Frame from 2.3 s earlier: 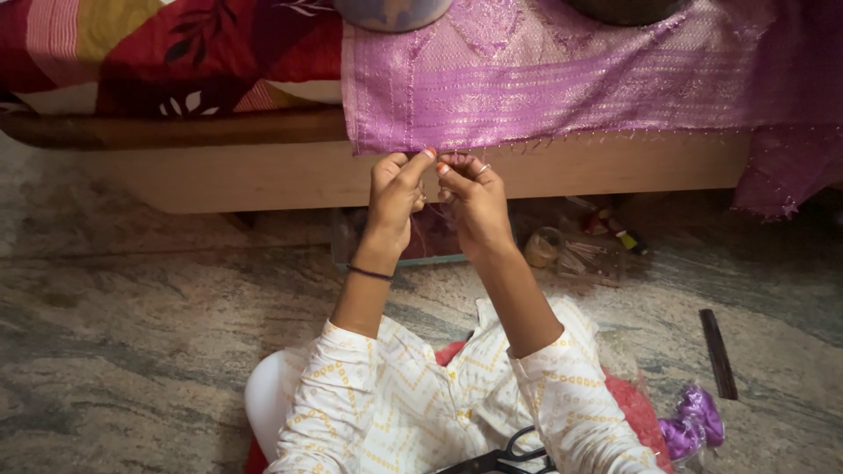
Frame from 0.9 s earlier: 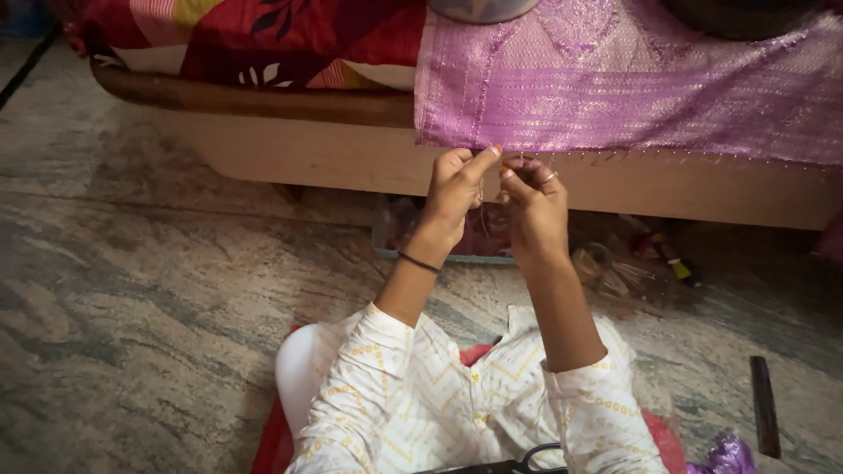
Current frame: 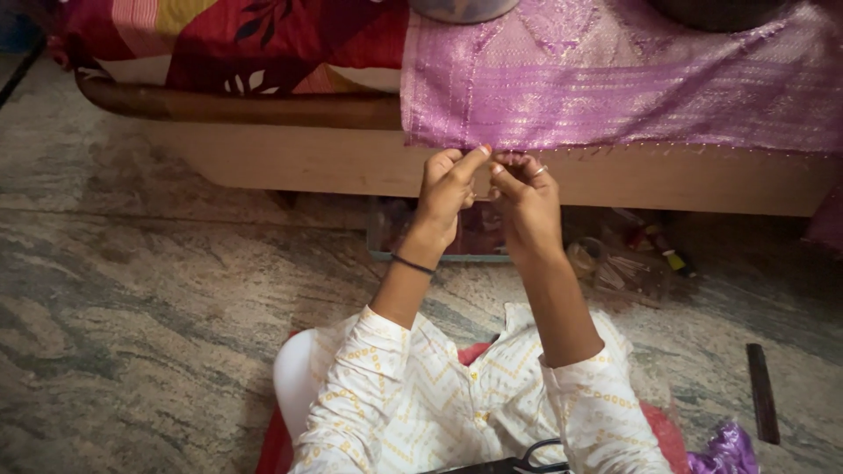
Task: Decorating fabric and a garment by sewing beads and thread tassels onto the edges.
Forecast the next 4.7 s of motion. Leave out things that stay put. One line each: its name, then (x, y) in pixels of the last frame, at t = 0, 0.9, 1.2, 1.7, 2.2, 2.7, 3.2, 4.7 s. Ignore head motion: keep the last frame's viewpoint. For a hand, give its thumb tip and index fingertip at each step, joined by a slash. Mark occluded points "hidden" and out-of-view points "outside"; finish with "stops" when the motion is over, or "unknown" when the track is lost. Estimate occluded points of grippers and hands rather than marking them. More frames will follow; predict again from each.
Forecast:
pink-purple saree fabric: (606, 79) (621, 89) stops

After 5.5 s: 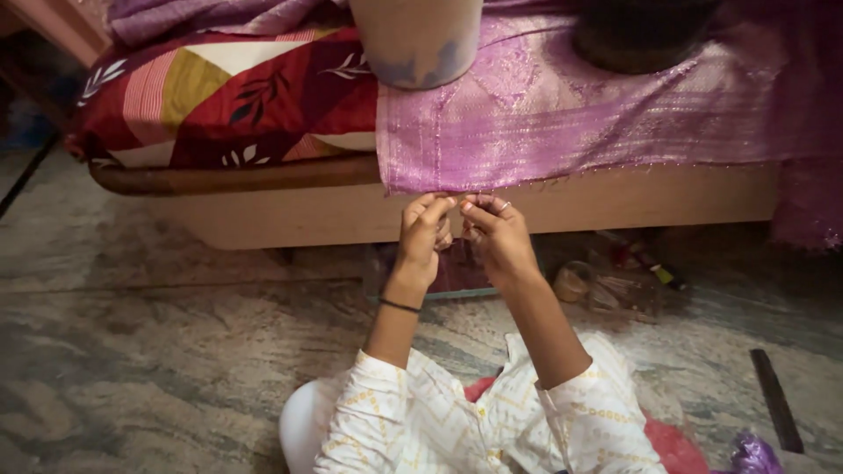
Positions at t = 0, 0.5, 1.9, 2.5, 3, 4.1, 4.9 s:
sewing needle with pink thread: (474, 199) (474, 198) (479, 198) (478, 198) (472, 196) (474, 173) (614, 306)
left hand: (449, 199)/(446, 208) (454, 192)/(452, 203) (455, 188)/(444, 207) (456, 188)/(443, 207) (457, 189)/(452, 204) (463, 181)/(448, 204) (470, 211)/(477, 203)
right hand: (468, 207)/(469, 202) (469, 205)/(470, 200) (469, 207)/(473, 205) (470, 207)/(473, 202) (472, 203)/(473, 197) (475, 175)/(478, 168) (632, 318)/(629, 315)

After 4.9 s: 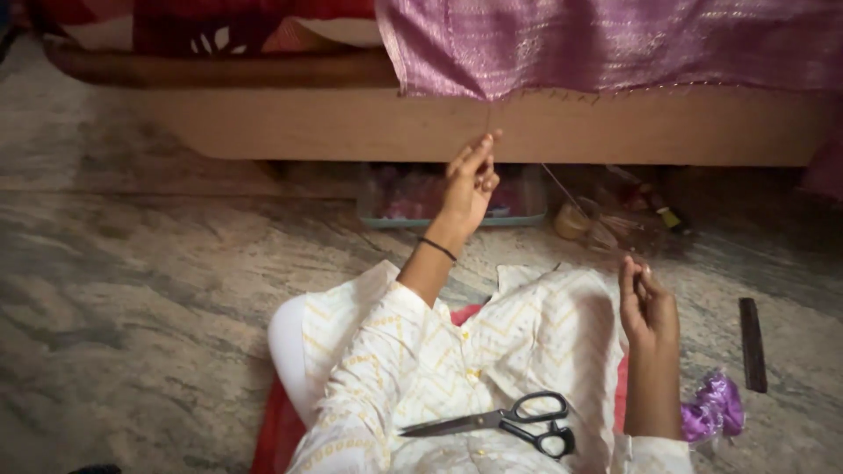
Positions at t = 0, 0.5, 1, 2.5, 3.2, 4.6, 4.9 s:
pink-purple saree fabric: (593, 37) (586, 42) (595, 33) (607, 27) (613, 38) (624, 48) (619, 53)
sewing needle with pink thread: (628, 257) (667, 332) (532, 185) (687, 277) (657, 283) (497, 167) (496, 165)
left hand: (487, 144)/(495, 136) (480, 117)/(489, 107) (485, 120)/(495, 113) (484, 123)/(493, 120) (479, 135)/(482, 132) (487, 181)/(479, 183) (486, 183)/(481, 184)
right hand: (646, 269)/(643, 266) (689, 338)/(690, 335) (749, 425)/(749, 433) (694, 285)/(695, 284) (661, 294)/(661, 293) (507, 162)/(502, 158) (508, 159)/(502, 159)

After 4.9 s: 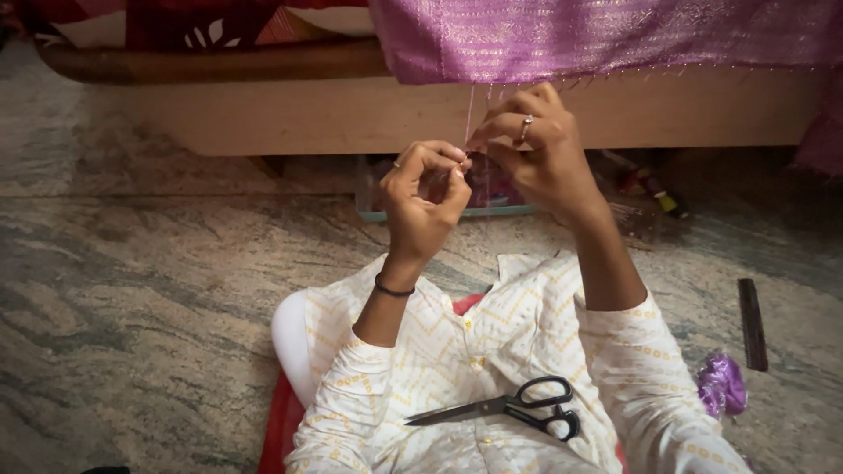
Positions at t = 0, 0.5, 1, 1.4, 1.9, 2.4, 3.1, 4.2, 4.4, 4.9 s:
pink-purple saree fabric: (584, 32) (587, 33) (590, 32) (592, 30) (596, 34) (590, 46) (577, 45) (609, 27) (609, 25) (608, 20)
sewing needle with pink thread: (469, 150) (472, 148) (469, 149) (467, 151) (514, 210) (492, 186) (472, 348) (491, 131) (495, 127) (494, 110)
left hand: (459, 168)/(454, 168) (459, 168)/(456, 170) (461, 166)/(456, 167) (459, 167)/(457, 164) (458, 166)/(458, 166) (449, 161)/(451, 162) (447, 137)/(447, 135) (463, 128)/(459, 139) (470, 122)/(472, 135) (489, 93)/(493, 116)
right hand: (482, 144)/(476, 144) (489, 142)/(480, 142) (479, 147)/(475, 142) (485, 157)/(475, 156) (550, 236)/(539, 233) (740, 409)/(743, 416) (493, 370)/(485, 366) (494, 130)/(500, 128) (503, 130)/(502, 123) (502, 129)/(505, 112)

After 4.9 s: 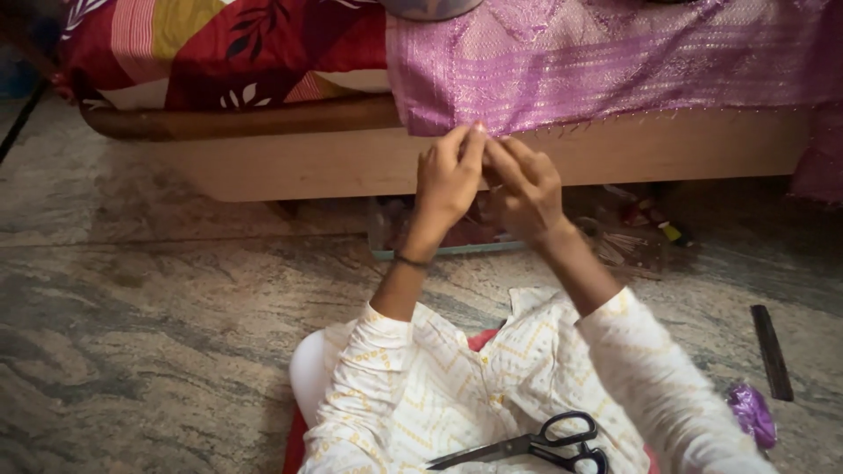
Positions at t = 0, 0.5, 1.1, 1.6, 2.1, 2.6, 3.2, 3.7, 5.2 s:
sewing needle with pink thread: (486, 140) (495, 141) (494, 134) (490, 156) (487, 153) (493, 157) (498, 142) (504, 137) (487, 162)
left hand: (481, 125)/(486, 145) (489, 146)/(486, 139) (484, 134)/(489, 138) (466, 164)/(467, 170) (465, 145)/(470, 144) (481, 155)/(483, 157) (491, 112)/(493, 147) (496, 142)/(495, 138) (476, 167)/(473, 177)
right hand: (494, 156)/(497, 141) (501, 132)/(498, 135) (498, 139)/(500, 130) (497, 159)/(495, 156) (505, 148)/(500, 153) (505, 160)/(502, 158) (501, 162)/(493, 152) (508, 138)/(505, 138) (509, 143)/(502, 149)

